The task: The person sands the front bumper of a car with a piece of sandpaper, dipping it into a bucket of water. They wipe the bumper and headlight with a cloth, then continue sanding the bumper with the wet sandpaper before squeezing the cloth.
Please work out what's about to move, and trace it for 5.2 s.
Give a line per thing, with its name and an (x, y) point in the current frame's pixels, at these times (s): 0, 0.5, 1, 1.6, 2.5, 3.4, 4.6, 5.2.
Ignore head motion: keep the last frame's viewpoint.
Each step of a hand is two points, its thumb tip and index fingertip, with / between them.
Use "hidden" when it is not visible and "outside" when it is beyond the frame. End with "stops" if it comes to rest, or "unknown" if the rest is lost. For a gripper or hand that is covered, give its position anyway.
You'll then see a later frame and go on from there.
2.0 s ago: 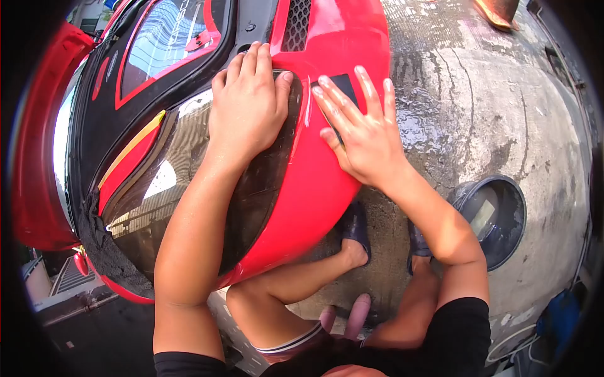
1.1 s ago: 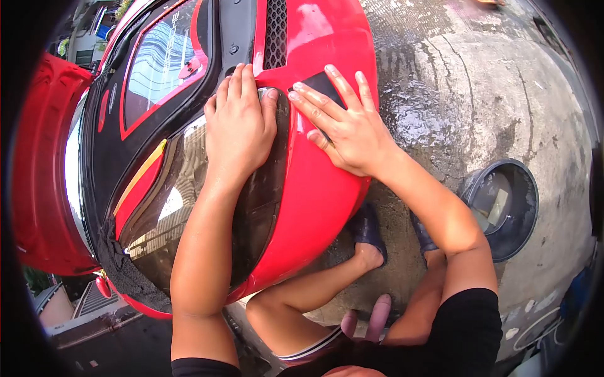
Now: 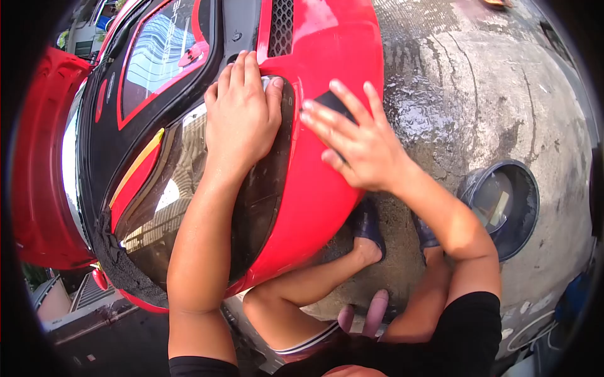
black sandpaper piece: (333, 117) (330, 140) (331, 156) (326, 172) (329, 139) (342, 105) (340, 101) (334, 127)
right hand: (323, 157)/(307, 121) (329, 170)/(302, 143) (331, 188)/(300, 166) (324, 170)/(297, 145) (320, 173)/(301, 137) (329, 141)/(321, 97) (329, 154)/(310, 120) (319, 171)/(303, 133)

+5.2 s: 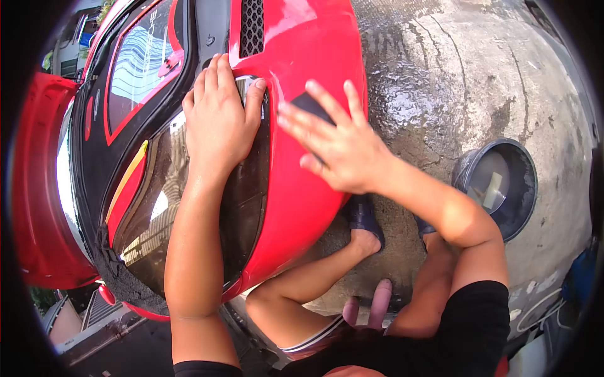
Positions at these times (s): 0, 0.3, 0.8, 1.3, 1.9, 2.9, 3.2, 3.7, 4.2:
black sandpaper piece: (312, 120) (309, 131) (319, 96) (323, 143) (314, 157) (308, 135) (305, 164) (300, 188) (330, 203)
left hand: (260, 82)/(221, 57) (258, 82)/(219, 57) (262, 83)/(219, 57) (282, 101)/(219, 56) (257, 81)/(216, 53) (259, 83)/(223, 57) (257, 85)/(218, 61) (254, 84)/(219, 65) (263, 80)/(235, 59)
right hand: (302, 166)/(281, 129) (298, 170)/(276, 130) (303, 142)/(289, 96) (314, 179)/(293, 142) (316, 193)/(289, 162) (315, 175)/(283, 151) (310, 208)/(281, 189) (311, 210)/(283, 182) (347, 222)/(329, 199)

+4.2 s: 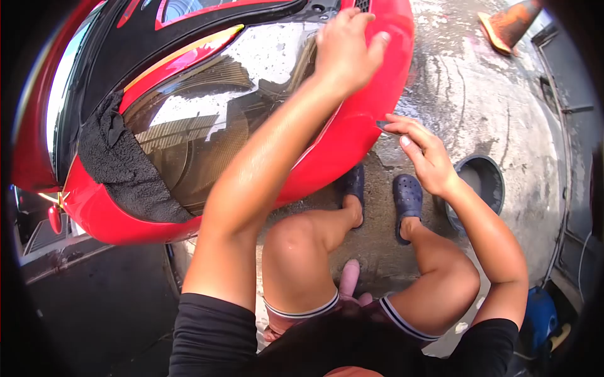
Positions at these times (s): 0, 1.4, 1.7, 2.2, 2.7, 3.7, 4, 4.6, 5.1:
black sandpaper piece: (391, 127) (306, 182) (315, 175) (319, 173) (326, 164) (314, 176) (307, 184) (358, 178) (335, 161)
left hand: (385, 37)/(367, 16) (445, 314)/(451, 304) (441, 320)/(451, 308) (438, 311)/(443, 303) (440, 308)/(443, 301) (425, 305)/(429, 300) (426, 308)/(431, 302) (430, 305)/(431, 299) (430, 302)/(433, 295)
right hand: (401, 142)/(389, 126) (301, 185)/(290, 175) (306, 178)/(300, 171) (309, 180)/(299, 172) (319, 167)/(311, 158) (297, 198)/(300, 166) (293, 198)/(302, 163) (348, 171)/(362, 167) (317, 151)/(324, 154)

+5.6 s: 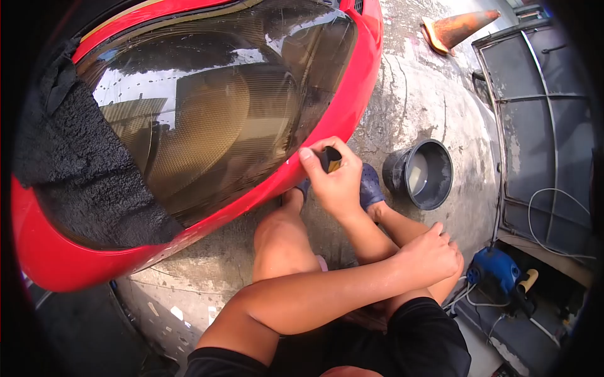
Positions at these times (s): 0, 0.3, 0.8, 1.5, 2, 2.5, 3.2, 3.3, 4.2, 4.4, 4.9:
black sandpaper piece: (326, 159) (320, 168) (351, 125) (361, 107) (350, 124) (371, 70) (368, 75) (372, 62) (376, 49) (391, 61) (414, 168)
left hand: (443, 258)/(442, 253) (444, 261)/(443, 256) (446, 252)/(446, 248) (454, 252)/(452, 243) (476, 231)/(467, 222) (479, 219)/(468, 212) (479, 219)/(467, 213) (479, 223)/(467, 215) (480, 195)/(467, 189) (482, 199)/(470, 191) (435, 207)/(431, 196)
right hand: (303, 149)/(312, 152) (296, 157)/(306, 159) (333, 113)/(340, 120) (347, 93)/(353, 102) (339, 106)/(347, 113) (360, 57)/(363, 68) (356, 60)/(363, 70) (356, 56)/(363, 66) (362, 35)/(366, 44) (380, 48)/(385, 55) (412, 166)/(414, 161)

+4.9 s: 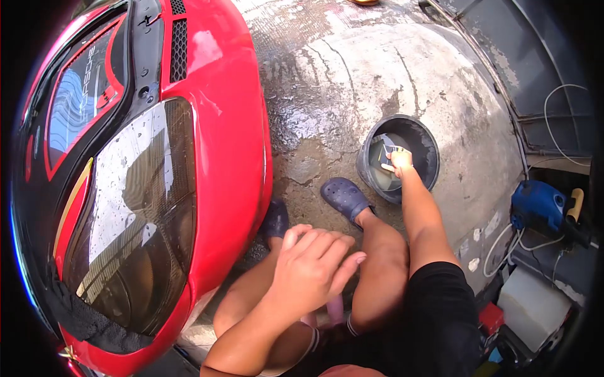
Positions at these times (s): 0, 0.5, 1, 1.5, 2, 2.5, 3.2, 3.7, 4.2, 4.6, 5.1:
black sandpaper piece: (391, 154) (330, 112) (401, 132) (386, 130) (244, 124) (231, 193) (226, 212) (225, 160) (215, 106) (219, 114) (219, 112)
left hand: (360, 256)/(349, 245) (245, 156)/(217, 110) (252, 225)/(218, 182) (249, 142)/(211, 98) (204, 177)/(190, 127) (168, 131)/(141, 104) (176, 134)/(146, 101) stops
right hand: (387, 153)/(388, 145) (325, 113)/(317, 100) (398, 129)/(396, 121) (381, 128)/(379, 120) (231, 127)/(223, 101) (228, 216)/(203, 188) (233, 231)/(206, 213) (221, 190)/(207, 150) (210, 137)/(197, 101) (215, 139)/(197, 104) (210, 141)/(196, 105)

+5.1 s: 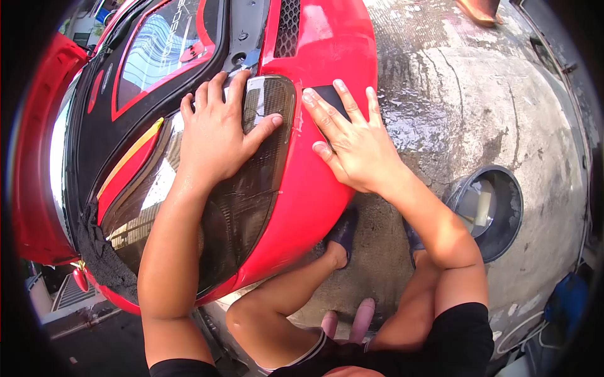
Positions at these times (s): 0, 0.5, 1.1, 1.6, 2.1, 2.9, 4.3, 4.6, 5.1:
black sandpaper piece: (329, 110) (327, 111) (327, 133) (337, 72) (344, 104) (328, 80) (373, 101) (361, 76) (321, 152)
right hand: (311, 141)/(303, 94) (311, 143)/(303, 97) (313, 166)/(303, 119) (323, 97)/(323, 56) (322, 130)/(324, 86) (305, 112)/(308, 65) (344, 133)/(353, 90) (340, 100)/(344, 63) (305, 193)/(298, 144)

